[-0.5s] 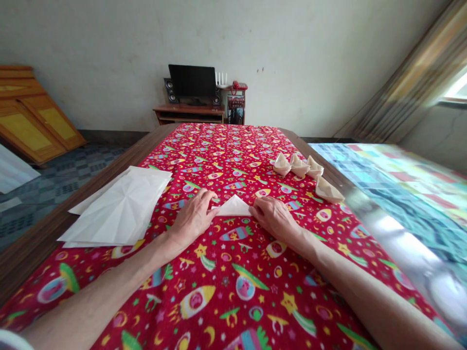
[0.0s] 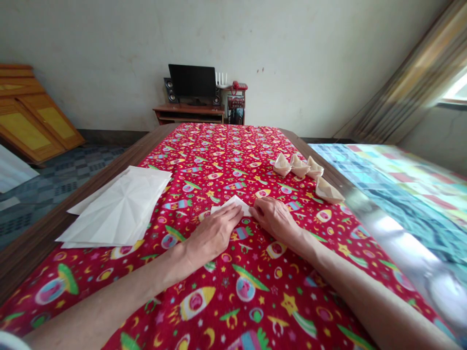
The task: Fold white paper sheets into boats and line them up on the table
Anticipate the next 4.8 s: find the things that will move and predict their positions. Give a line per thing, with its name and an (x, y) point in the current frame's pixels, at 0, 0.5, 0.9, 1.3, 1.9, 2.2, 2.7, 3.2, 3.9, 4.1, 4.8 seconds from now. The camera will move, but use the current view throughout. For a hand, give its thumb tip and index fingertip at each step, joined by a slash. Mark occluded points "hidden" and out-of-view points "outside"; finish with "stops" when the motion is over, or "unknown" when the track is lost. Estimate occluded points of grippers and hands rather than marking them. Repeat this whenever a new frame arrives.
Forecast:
white folded paper boat: (235, 206) (235, 205) (235, 208) (232, 208) (231, 206) (232, 206) (232, 205) (222, 208) (229, 214) stops
left hand: (230, 225)/(246, 214) (225, 228)/(246, 213) (206, 228)/(225, 214) (207, 216)/(221, 206) (217, 215)/(228, 205) (223, 213)/(229, 206) (224, 208)/(229, 205) (224, 205)/(228, 188) (220, 204)/(226, 204) (221, 213)/(229, 214) (218, 218)/(231, 211)
right hand: (253, 208)/(258, 214) (252, 226)/(241, 219) (255, 224)/(246, 222) (241, 217)/(243, 216) (241, 214)/(241, 215) (242, 213)/(241, 211) (238, 207)/(240, 208) (233, 211)/(234, 214) (244, 209)/(235, 206) (244, 214)/(244, 218) (243, 215)/(243, 219)

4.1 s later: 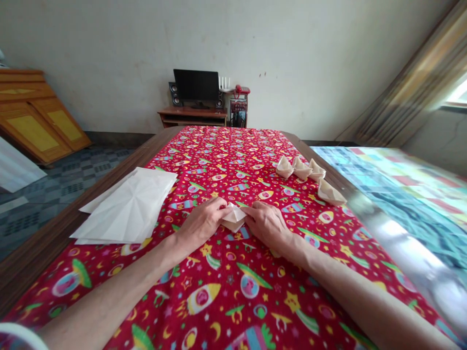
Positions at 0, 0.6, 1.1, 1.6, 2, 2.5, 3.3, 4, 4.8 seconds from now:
left hand: (225, 214)/(233, 214) (222, 218)/(235, 211) (225, 231)/(233, 233) (222, 225)/(223, 227) (222, 221)/(219, 223) (218, 221)/(217, 224) (217, 216)/(213, 221) (229, 236)/(240, 218) (220, 222)/(226, 218)
right hand: (247, 214)/(247, 219) (247, 216)/(246, 219) (246, 218)/(246, 220) (243, 225)/(241, 227) (243, 218)/(245, 221) (245, 219)/(246, 221) (244, 217)/(249, 218) (244, 217)/(250, 219) (251, 225)/(244, 221)

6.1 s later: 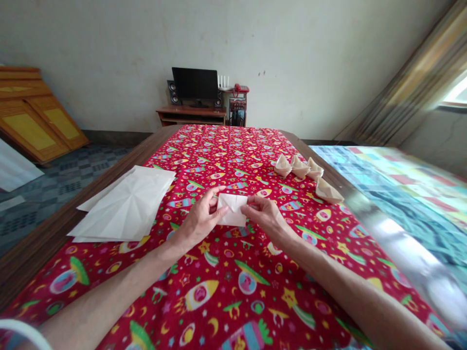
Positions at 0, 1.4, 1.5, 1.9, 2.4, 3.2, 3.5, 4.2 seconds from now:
white folded paper boat: (232, 210) (229, 220) (229, 220) (230, 221) (227, 216) (223, 216) stops
left hand: (228, 207)/(225, 189) (221, 225)/(222, 226) (222, 224)/(222, 226) (222, 222)/(225, 226) (221, 229)/(223, 231) (218, 221)/(210, 227) (225, 217)/(216, 224) (217, 220)/(217, 214)
right hand: (241, 206)/(242, 208) (240, 234)/(229, 238) (242, 234)/(230, 239) (239, 237)/(231, 228) (237, 233)/(228, 227) (231, 214)/(236, 218) stops

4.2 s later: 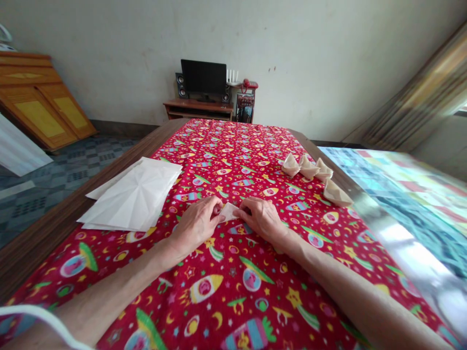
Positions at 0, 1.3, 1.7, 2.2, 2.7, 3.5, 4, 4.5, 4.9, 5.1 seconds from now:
white folded paper boat: (228, 212) (227, 213) (228, 211) (228, 209) (231, 210) (238, 217) stops
left hand: (223, 216)/(222, 210) (211, 224)/(222, 224) (222, 219)/(230, 209) (225, 212)/(231, 205) (234, 213)/(238, 202) (232, 216)/(235, 217) (232, 223)/(233, 227) (230, 216)/(227, 219) (231, 217)/(223, 220) (227, 215)/(221, 219)
right hand: (237, 211)/(242, 214) (237, 219)/(234, 216) (236, 215)/(232, 214) (240, 212)/(231, 210) (238, 213)/(239, 213) (248, 216)/(244, 215) (247, 222)/(244, 222) (245, 217)/(246, 218) stops

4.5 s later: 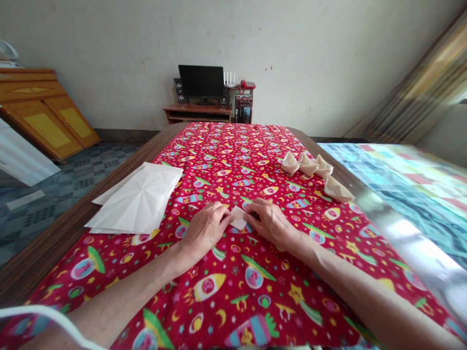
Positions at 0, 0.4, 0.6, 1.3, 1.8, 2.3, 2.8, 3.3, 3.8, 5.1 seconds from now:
white folded paper boat: (238, 218) (238, 218) (238, 217) (232, 209) (235, 215) (234, 215) (234, 214) (234, 216) (235, 215) (237, 211)
left hand: (231, 216)/(228, 219) (231, 217)/(224, 220) (228, 215)/(223, 219) (229, 205)/(227, 208) (230, 216)/(230, 219) (226, 217)/(226, 218) (226, 220)/(227, 225) (228, 213)/(225, 216) (229, 214)/(221, 217) (234, 201)/(233, 203)
right hand: (246, 216)/(247, 218) (243, 216)/(248, 217) (245, 216)/(248, 218) (241, 210)/(241, 203) (246, 215)/(247, 221) (241, 218)/(238, 221) (241, 220)/(240, 222) (239, 213)/(244, 213) (241, 214)/(246, 215) (244, 202)/(244, 207)

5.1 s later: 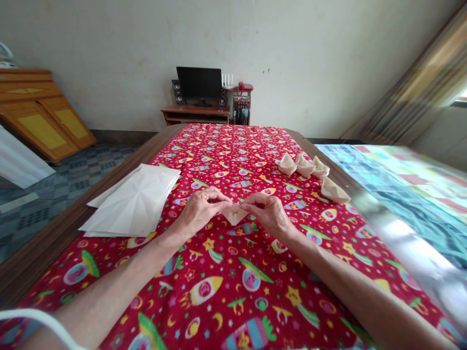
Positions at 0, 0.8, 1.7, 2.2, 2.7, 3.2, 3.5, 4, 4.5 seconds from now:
white folded paper boat: (234, 213) (234, 206) (238, 207) (237, 210) (235, 208) (231, 203) (229, 216) (235, 223) (234, 221)
left hand: (231, 202)/(230, 205) (212, 202)/(212, 206) (216, 225)/(240, 210) (208, 228)/(228, 214) (210, 210)/(224, 205) (225, 205)/(226, 204) (227, 209)/(226, 214) (227, 217)/(233, 208) (228, 220)/(235, 211)
right hand: (241, 204)/(241, 209) (255, 200)/(255, 205) (246, 215)/(238, 211) (256, 216)/(251, 216) (248, 210)/(250, 206) (243, 218)/(245, 222) (236, 224)/(240, 223) (243, 217)/(246, 224) (243, 215)/(246, 224)

